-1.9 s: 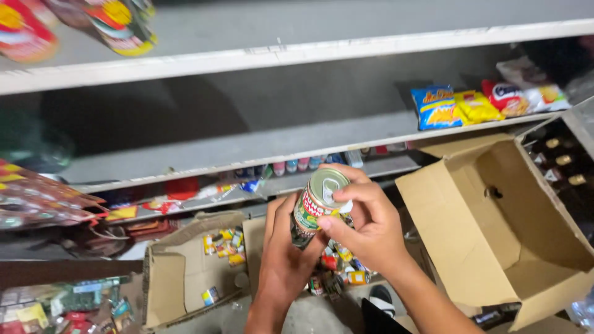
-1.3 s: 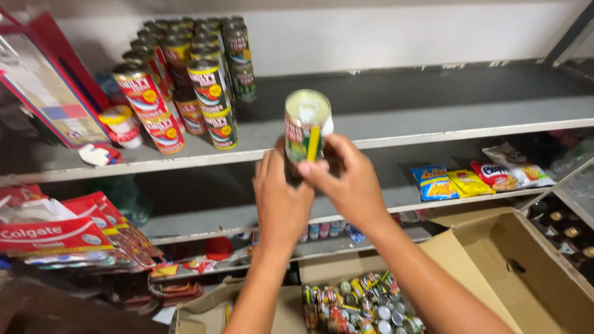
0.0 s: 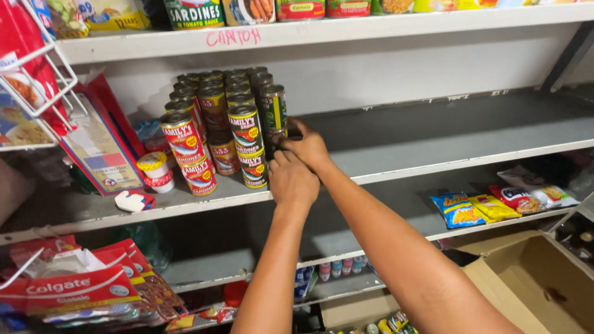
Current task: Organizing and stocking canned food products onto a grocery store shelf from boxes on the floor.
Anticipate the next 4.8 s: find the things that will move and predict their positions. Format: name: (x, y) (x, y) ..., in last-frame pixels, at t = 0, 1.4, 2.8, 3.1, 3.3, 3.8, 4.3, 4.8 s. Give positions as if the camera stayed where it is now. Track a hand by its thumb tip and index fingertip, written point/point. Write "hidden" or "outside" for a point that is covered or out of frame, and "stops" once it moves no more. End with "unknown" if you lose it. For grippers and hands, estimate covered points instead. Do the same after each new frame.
left hand: (307, 170)/(288, 156) (310, 168)/(282, 154) (406, 324)/(399, 308) unknown
right hand: (276, 142)/(286, 121) (280, 141)/(281, 122) (394, 300)/(390, 290) outside outside outside outside outside

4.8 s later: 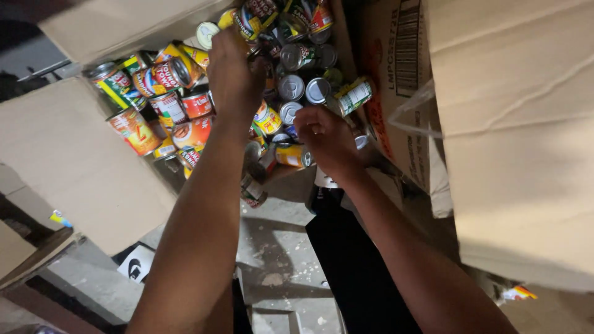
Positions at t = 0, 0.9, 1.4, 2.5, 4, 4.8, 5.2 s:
green Young's Town sardine can: hidden (259, 73) (224, 141) (177, 229) hidden hidden hidden
green Young's Town sardine can: hidden (313, 26) (315, 10) (170, 184) hidden hidden hidden
left hand: (257, 60)/(236, 24) (262, 88)/(243, 50) (237, 152)/(202, 127) (199, 232)/(153, 202) unknown
right hand: (300, 127)/(297, 117) (310, 112)/(310, 99) (306, 26)/outside (192, 214)/(214, 134) unknown

